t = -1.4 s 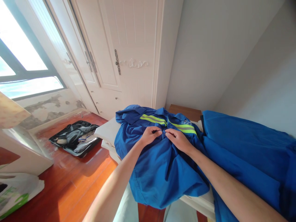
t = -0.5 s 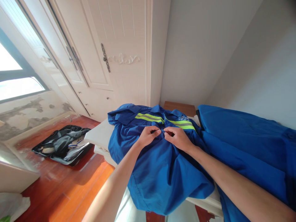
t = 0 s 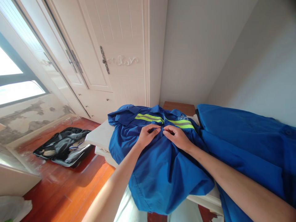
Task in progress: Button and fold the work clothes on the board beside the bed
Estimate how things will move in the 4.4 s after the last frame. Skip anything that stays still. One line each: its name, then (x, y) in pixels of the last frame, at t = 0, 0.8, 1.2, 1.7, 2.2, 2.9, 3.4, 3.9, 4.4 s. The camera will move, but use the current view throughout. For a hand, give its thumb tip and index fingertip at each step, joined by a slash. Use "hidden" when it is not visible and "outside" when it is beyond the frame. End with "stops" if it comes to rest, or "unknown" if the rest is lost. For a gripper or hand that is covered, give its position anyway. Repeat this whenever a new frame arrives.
blue work jacket with yellow reflective stripes: (160, 148) (160, 149) (161, 149) (161, 149) (160, 149) (158, 150) (156, 149) (153, 150) (155, 156)
left hand: (161, 129)/(162, 129) (164, 133)/(165, 135) (164, 134)/(163, 135) (163, 134)/(165, 134) (160, 129)/(160, 130) (158, 127)/(157, 126) (159, 130)/(158, 129) stops
right hand: (164, 131)/(162, 132) (163, 131)/(161, 130) (165, 131)/(162, 132) (166, 133)/(162, 133) (167, 132)/(163, 130) (163, 145)/(151, 141) (179, 156)/(179, 166) (178, 179)/(158, 162) outside

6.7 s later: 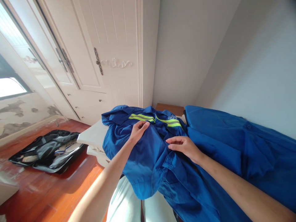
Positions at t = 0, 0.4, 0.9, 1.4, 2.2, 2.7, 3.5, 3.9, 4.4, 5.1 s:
left hand: (149, 124)/(149, 125) (166, 148)/(164, 139) (164, 150)/(166, 151) (164, 150)/(167, 151) (165, 151)/(167, 151) (162, 150)/(166, 150) (164, 150)/(165, 146) (165, 151)/(166, 149) stops
right hand: (168, 147)/(166, 141) (169, 146)/(167, 141) (169, 147)/(166, 143) (167, 147)/(167, 148) (168, 148)/(167, 149) (169, 149)/(168, 151) (167, 146)/(166, 146) (167, 147)/(166, 148) stops

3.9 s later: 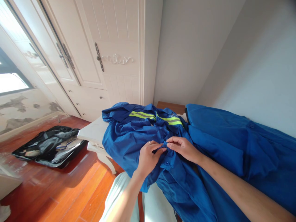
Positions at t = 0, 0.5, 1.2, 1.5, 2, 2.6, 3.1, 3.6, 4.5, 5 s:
right hand: (167, 144)/(166, 145) (167, 145)/(166, 146) (166, 145)/(166, 146) (167, 145)/(166, 147) (167, 148)/(165, 148) (165, 150)/(165, 148) (166, 149)/(164, 149) (167, 150)/(164, 151) (166, 149)/(161, 146) (166, 149)/(161, 146)

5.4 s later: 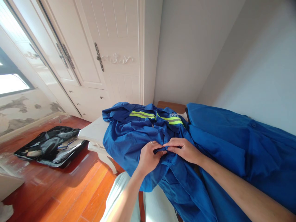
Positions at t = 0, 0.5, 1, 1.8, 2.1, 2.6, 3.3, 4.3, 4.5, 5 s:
left hand: (166, 151)/(166, 150) (166, 150)/(166, 150) (166, 150)/(166, 150) (166, 150)/(166, 151) (166, 150)/(166, 150) (166, 151)/(166, 150) (170, 152)/(167, 151) (146, 139)/(143, 134) (153, 150)/(156, 141) (162, 162)/(164, 148)
right hand: (167, 148)/(162, 147) (166, 148)/(162, 147) (167, 149)/(163, 147) (167, 148)/(162, 147) (167, 149)/(162, 147) (167, 149)/(162, 147) (168, 148)/(164, 147) (175, 141)/(173, 137) (173, 141)/(170, 137) (168, 155)/(164, 153)

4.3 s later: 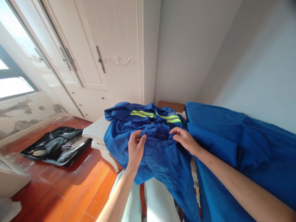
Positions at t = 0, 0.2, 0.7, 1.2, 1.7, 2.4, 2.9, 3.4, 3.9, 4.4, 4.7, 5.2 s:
left hand: (145, 135)/(143, 132) (152, 145)/(155, 137) (161, 156)/(163, 144) (157, 147)/(160, 145) (162, 148)/(162, 147) (162, 149)/(162, 143) (161, 150)/(161, 146) (159, 149)/(160, 146) (159, 149)/(159, 147) (163, 151)/(160, 146) (162, 151)/(161, 147) (162, 152)/(162, 147)
right hand: (172, 137)/(171, 134) (171, 137)/(169, 134) (166, 150)/(162, 148) (161, 155)/(160, 146) (165, 146)/(161, 148) (164, 147)/(162, 149) (164, 147)/(163, 151) (163, 148)/(162, 150) (162, 149)/(158, 147) (163, 148)/(161, 149) stops

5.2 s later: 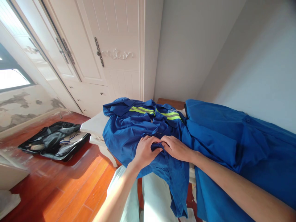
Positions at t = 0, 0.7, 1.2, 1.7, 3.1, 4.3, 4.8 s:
blue work jacket with yellow reflective stripes: (154, 134) (154, 135) (154, 135) (154, 134) (154, 133) (154, 134) (148, 140)
left hand: (161, 148)/(161, 143) (163, 147)/(162, 142) (161, 144)/(161, 142) (159, 143)/(160, 141) (160, 140)/(159, 142) (157, 139)/(156, 144) (115, 141)/(114, 144)
right hand: (163, 143)/(160, 145) (164, 142)/(159, 144) (164, 142)/(159, 144) (160, 145)/(160, 144) (160, 144)/(163, 148) (167, 137)/(171, 142) (225, 127)/(234, 137)

